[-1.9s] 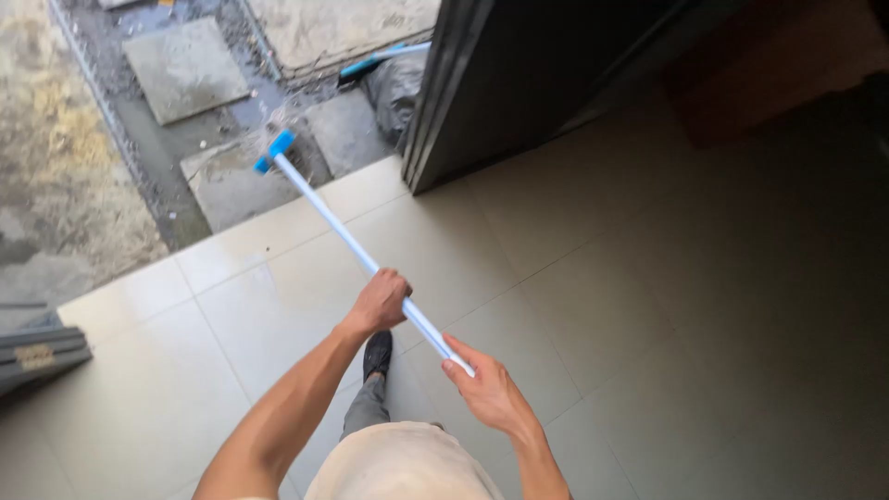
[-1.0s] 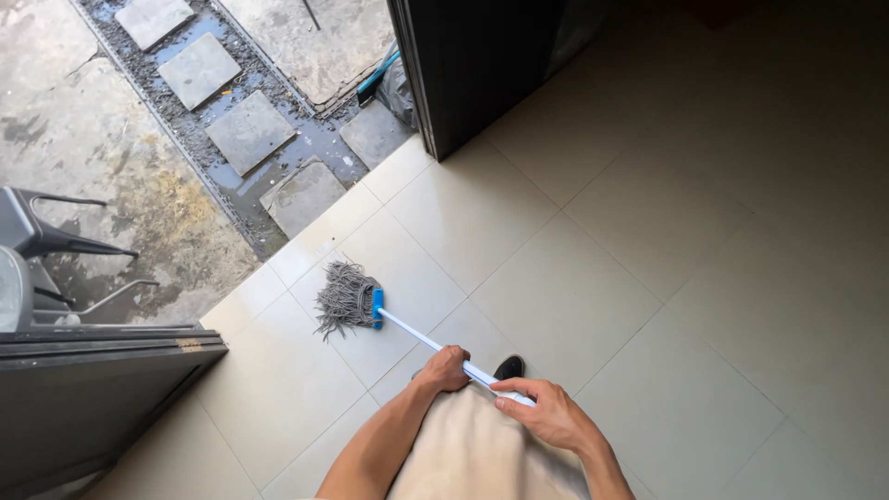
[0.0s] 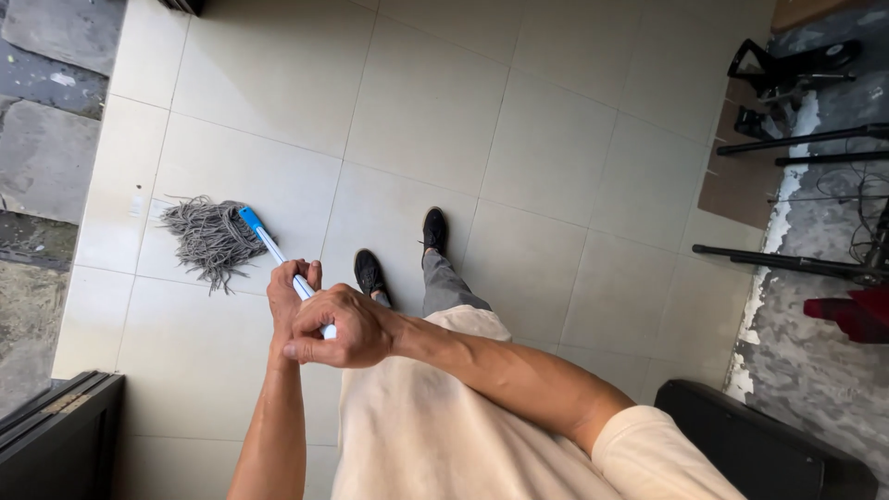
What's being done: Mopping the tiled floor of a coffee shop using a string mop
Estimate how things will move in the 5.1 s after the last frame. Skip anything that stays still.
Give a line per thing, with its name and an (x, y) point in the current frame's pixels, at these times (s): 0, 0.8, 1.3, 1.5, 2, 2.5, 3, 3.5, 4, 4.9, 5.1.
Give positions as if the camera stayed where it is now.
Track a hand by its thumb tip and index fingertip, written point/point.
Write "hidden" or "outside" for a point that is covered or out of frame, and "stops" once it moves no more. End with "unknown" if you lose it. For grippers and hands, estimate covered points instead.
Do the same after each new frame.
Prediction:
grey string mop with pale blue handle: (271, 247) (582, 236) (675, 246) (634, 215) (755, 162) (859, 184) (886, 200) (872, 203) (766, 211) (846, 391) (781, 390)
left hand: (318, 264)/(309, 283) (585, 285)/(581, 282) (664, 290)/(661, 283) (612, 266)/(613, 256) (715, 224)/(713, 219) (806, 248)/(810, 249) (830, 260)/(826, 257) (811, 246)/(812, 240) (727, 255)/(727, 254) (812, 398)/(815, 395) (748, 388)/(748, 387)
right hand: (285, 348)/(310, 359) (704, 297)/(703, 327) (813, 333)/(795, 337) (776, 275)/(758, 284) outside outside outside outside outside outside outside

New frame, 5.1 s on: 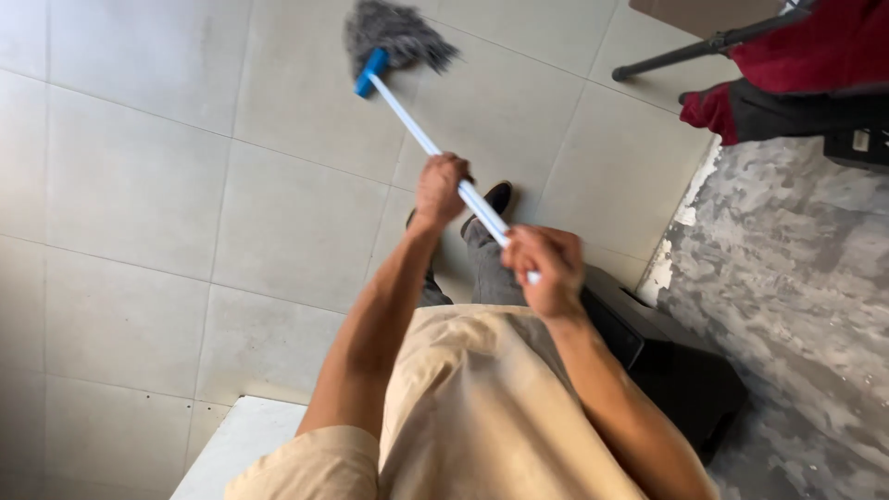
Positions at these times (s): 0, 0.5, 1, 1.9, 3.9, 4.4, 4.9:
grey string mop with pale blue handle: (424, 142) (537, 182) (736, 317) (286, 215) outside outside outside
left hand: (470, 185)/(468, 182) (577, 233)/(582, 225) (773, 365)/(751, 361) (404, 263)/(388, 229) unknown
right hand: (517, 239)/(520, 267) (683, 294)/(669, 275) (841, 398)/(840, 393) (435, 330)/(421, 310) outside outside outside

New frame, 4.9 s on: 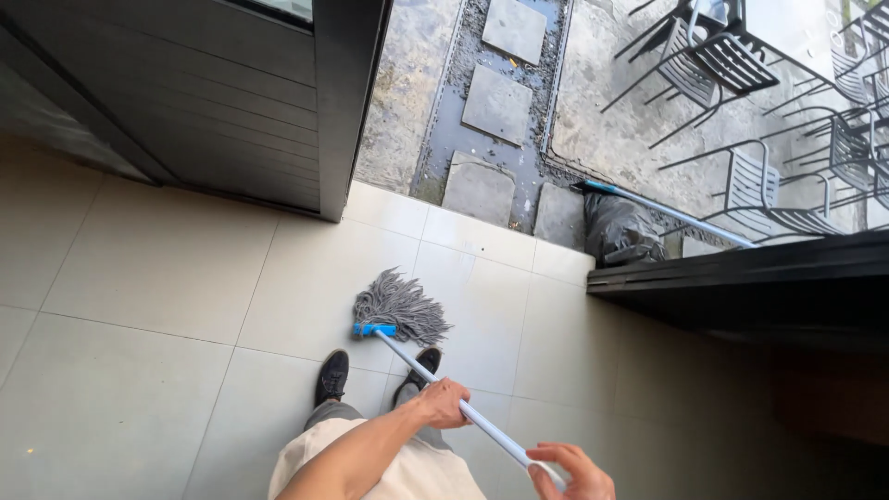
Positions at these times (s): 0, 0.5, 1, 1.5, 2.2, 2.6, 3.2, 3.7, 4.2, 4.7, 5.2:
grey string mop with pale blue handle: (425, 374) (408, 317) (429, 304) (503, 264) (292, 400) (322, 393) (612, 324) (616, 315) (471, 325) (559, 283) (522, 303)
left hand: (471, 419)/(459, 416) (435, 329)/(429, 331) (440, 330)/(431, 325) (528, 304)/(534, 280) (366, 413)/(358, 383) (384, 412)/(384, 380) (655, 377)/(664, 370) (634, 353)/(637, 352) (492, 343)/(486, 335) (575, 306)/(571, 297) (549, 317)/(548, 319)
right hand: (535, 468)/(529, 456) (535, 303)/(525, 297) (541, 328)/(520, 324) (611, 292)/(606, 293) (416, 424)/(406, 408) (456, 408)/(445, 400) (769, 401)/(752, 408) (720, 378)/(722, 373) (574, 346)/(566, 346) (666, 319)/(663, 322) (649, 342)/(639, 349)

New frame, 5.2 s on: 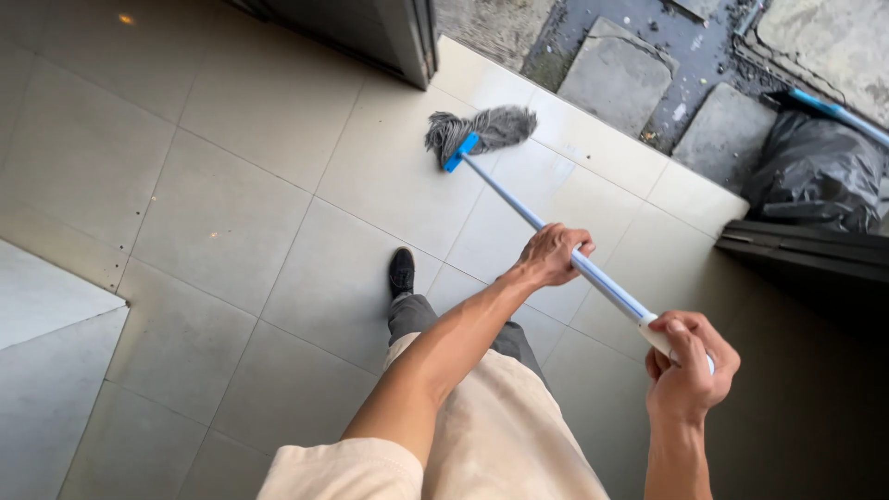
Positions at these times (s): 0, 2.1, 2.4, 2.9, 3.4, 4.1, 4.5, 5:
grey string mop with pale blue handle: (535, 222) (701, 93) (549, 147) (750, 229) (540, 413) outside outside (396, 400)
left hand: (581, 252)/(580, 254) (811, 150)/(763, 161) (571, 183)/(571, 151) (737, 297)/(722, 291) (493, 491)/(510, 486) outside outside (361, 408)/(363, 399)
right hand: (674, 328)/(654, 331) outside (737, 119)/(752, 167) outside unknown

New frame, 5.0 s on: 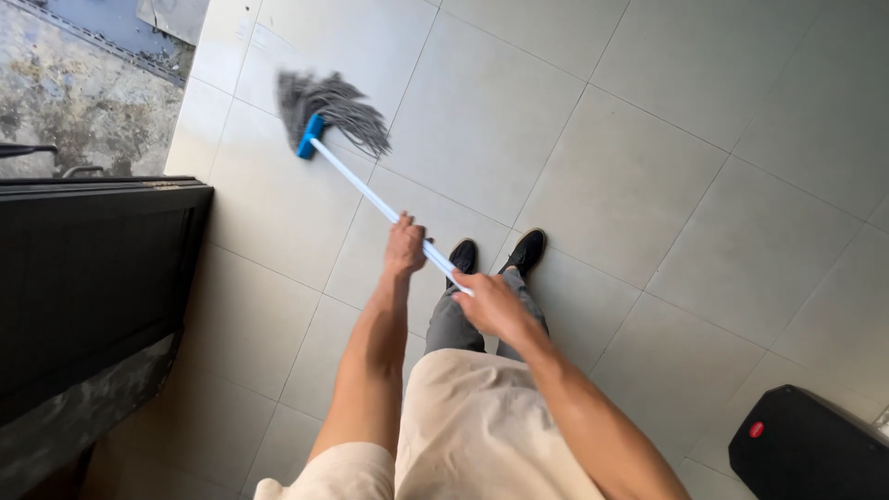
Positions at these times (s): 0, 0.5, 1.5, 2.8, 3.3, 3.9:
grey string mop with pale blue handle: (372, 197) (547, 281) (881, 331) (804, 383) outside (808, 483)
left hand: (436, 242)/(428, 239) (596, 360)/(601, 348) (867, 417)/(845, 409) (752, 390)/(750, 391) outside outside
right hand: (464, 298)/(459, 279) (683, 434)/(674, 417) outside outside unknown

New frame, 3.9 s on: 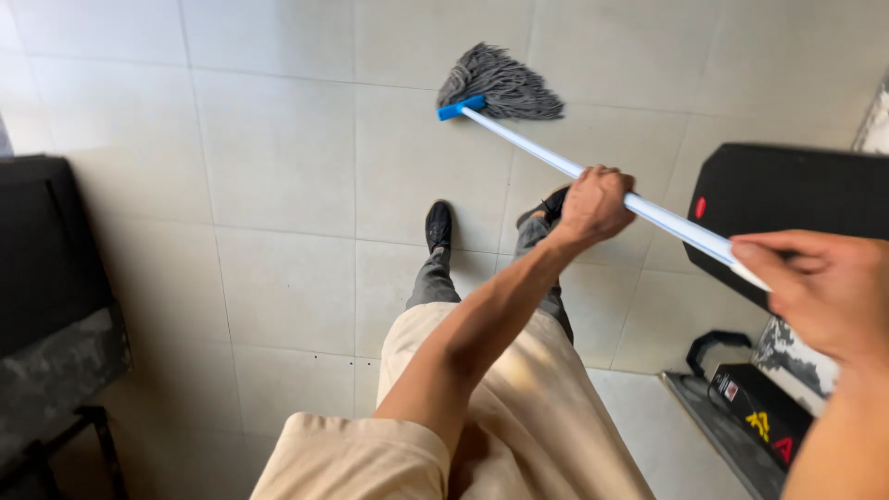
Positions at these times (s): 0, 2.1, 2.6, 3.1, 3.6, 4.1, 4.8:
grey string mop with pale blue handle: (569, 168) outside outside outside outside outside (139, 351)
right hand: (737, 248)/(735, 243) outside outside outside outside outside (14, 285)/(36, 297)

